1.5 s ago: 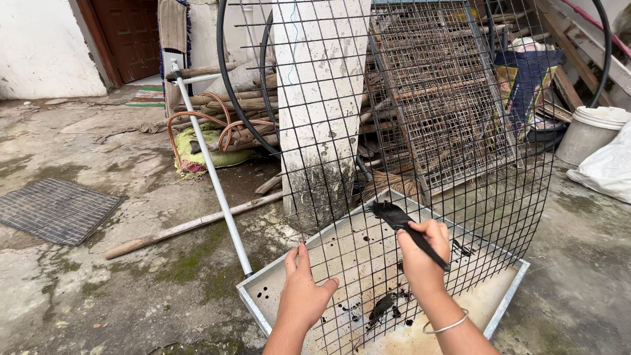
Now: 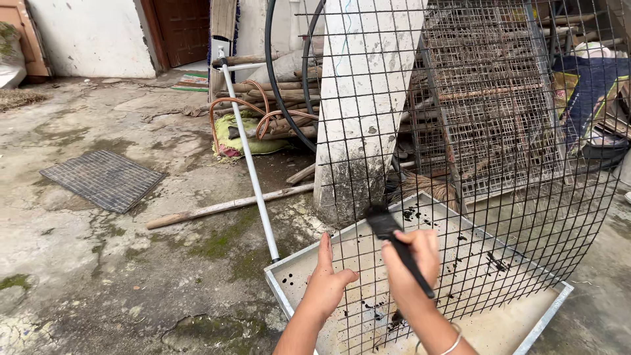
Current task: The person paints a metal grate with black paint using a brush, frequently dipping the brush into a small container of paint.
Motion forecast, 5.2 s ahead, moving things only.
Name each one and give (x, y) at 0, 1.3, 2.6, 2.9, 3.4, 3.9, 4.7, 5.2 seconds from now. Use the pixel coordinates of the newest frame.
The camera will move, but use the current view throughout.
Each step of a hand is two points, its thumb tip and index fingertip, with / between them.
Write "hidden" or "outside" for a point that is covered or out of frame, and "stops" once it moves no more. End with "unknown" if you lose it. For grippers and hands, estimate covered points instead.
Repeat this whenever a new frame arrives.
black paintbrush: (397, 245) (365, 235) (413, 238) (379, 257) (393, 247) (388, 255) (435, 246) (434, 253)
left hand: (355, 277)/(320, 235) (347, 280)/(318, 236) (340, 282)/(318, 238) (345, 284)/(322, 242) stops
right hand: (382, 243)/(393, 241) (358, 235)/(369, 233) (401, 235)/(411, 237) (371, 257)/(382, 253) (382, 246)/(393, 246) (377, 253)/(387, 253) (427, 243)/(438, 246) (424, 252)/(435, 250)

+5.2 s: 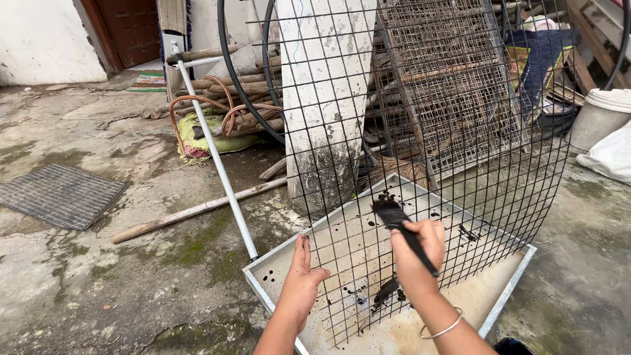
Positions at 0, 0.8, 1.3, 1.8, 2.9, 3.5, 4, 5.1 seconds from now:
black paintbrush: (405, 232) (393, 234) (540, 313) outside outside (587, 327) (426, 226) (401, 256)
black wire mesh grate: (416, 146) (408, 144) (405, 168) (403, 191) (408, 194) (414, 162) (412, 147) (414, 147)
left hand: (325, 274)/(296, 238) (322, 271)/(289, 238) (379, 280)/(368, 262) (435, 318)/(420, 306) (451, 327)/(437, 316) (401, 283)/(389, 272) (308, 269)/(289, 256) (318, 270)/(308, 264)
right hand: (396, 232)/(406, 229) (386, 238)/(396, 235) (530, 313)/(537, 309) outside outside (597, 322)/(581, 319) (414, 230)/(419, 219) (393, 259)/(398, 253)

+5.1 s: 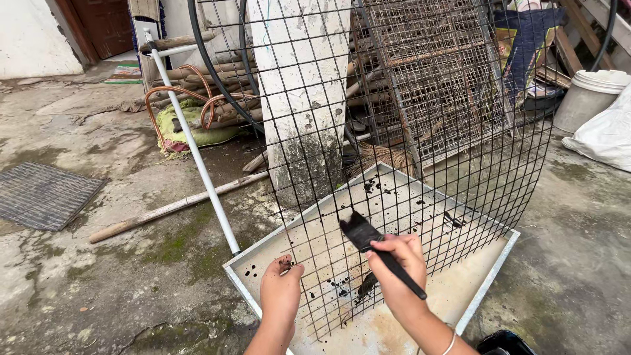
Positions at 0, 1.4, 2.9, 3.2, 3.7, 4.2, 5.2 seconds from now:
black paintbrush: (380, 251) (440, 221) (364, 239) (376, 236) (360, 248) (312, 266) (320, 271)
left hand: (298, 267)/(289, 261) (309, 275)/(284, 261) (303, 275)/(280, 254) (303, 280)/(283, 259) (303, 292)/(285, 260) stops
right hand: (371, 254)/(376, 248) (432, 222)/(438, 219) (353, 239)/(359, 235) (366, 236)/(373, 233) (347, 248)/(354, 243) (305, 269)/(310, 262) (310, 272)/(316, 265)

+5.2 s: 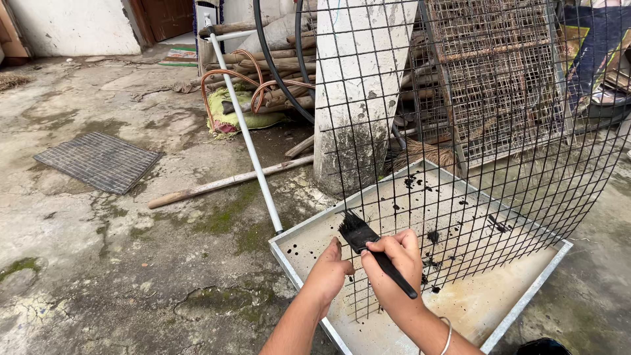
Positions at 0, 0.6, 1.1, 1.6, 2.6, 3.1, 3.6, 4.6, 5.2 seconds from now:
black paintbrush: (375, 251) (423, 230) (380, 255) (390, 255) (397, 254) (374, 269) (369, 267) (384, 266) (386, 245)
left hand: (353, 270)/(332, 239) (352, 271)/(332, 240) (350, 269)/(332, 238) (346, 269)/(330, 238) (349, 271)/(332, 241) (350, 272)/(351, 245) (345, 274)/(345, 247) (336, 272)/(329, 243) (338, 272)/(333, 246)
right hand: (365, 251)/(372, 245) (412, 230)/(418, 230) (368, 258)/(375, 254) (380, 254)/(388, 250) (385, 253)/(392, 250) (371, 267)/(377, 261) (361, 267)/(367, 260) (376, 264)/(381, 258) (373, 243)/(381, 240)

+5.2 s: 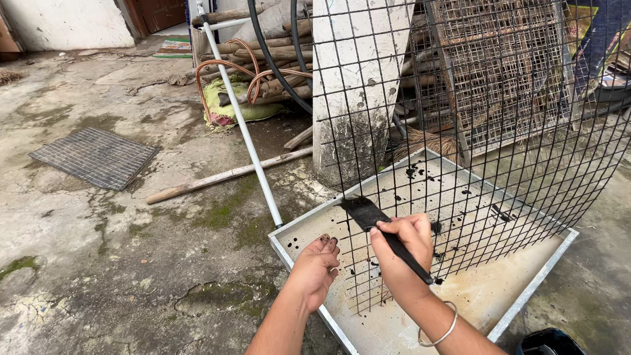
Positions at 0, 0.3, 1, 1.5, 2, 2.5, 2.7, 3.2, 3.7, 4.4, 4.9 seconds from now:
black paintbrush: (385, 235) (385, 247) (378, 270) (394, 261) (438, 245) (426, 249) (404, 257) (392, 266) (407, 255) (453, 234) (472, 231)
left hand: (338, 263)/(332, 236) (339, 262)/(337, 239) (333, 264)/(331, 243) (334, 260)/(331, 243) (342, 265)/(344, 246) (350, 267)/(355, 250) (349, 269)/(354, 247) (348, 269)/(355, 248) (347, 266)/(352, 247) (347, 267)/(351, 251) (346, 268)/(350, 253)
right hand: (373, 233)/(380, 231) (376, 245)/(384, 241) (368, 270)/(374, 262) (383, 265)/(390, 260) (422, 244)/(430, 245) (414, 249)/(422, 248) (390, 256)/(398, 252) (381, 268)/(389, 261) (397, 254)/(406, 251) (444, 233)/(452, 234) (459, 229)/(466, 232)

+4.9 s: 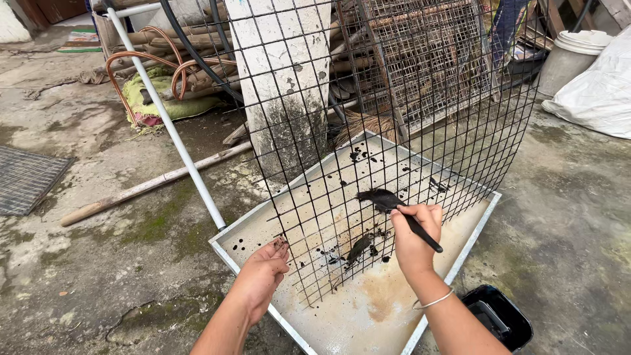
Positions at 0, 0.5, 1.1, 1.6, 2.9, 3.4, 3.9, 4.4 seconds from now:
black paintbrush: (401, 213) (378, 222) (351, 242) (342, 254) (391, 226) (389, 216) (392, 212) (368, 235)
right hand: (390, 213)/(395, 215) (368, 222)/(376, 220) (347, 242)/(353, 239) (333, 259)/(339, 253) (380, 222)/(386, 224) (379, 212)/(385, 213) (383, 209)/(388, 211) (357, 233)/(364, 230)

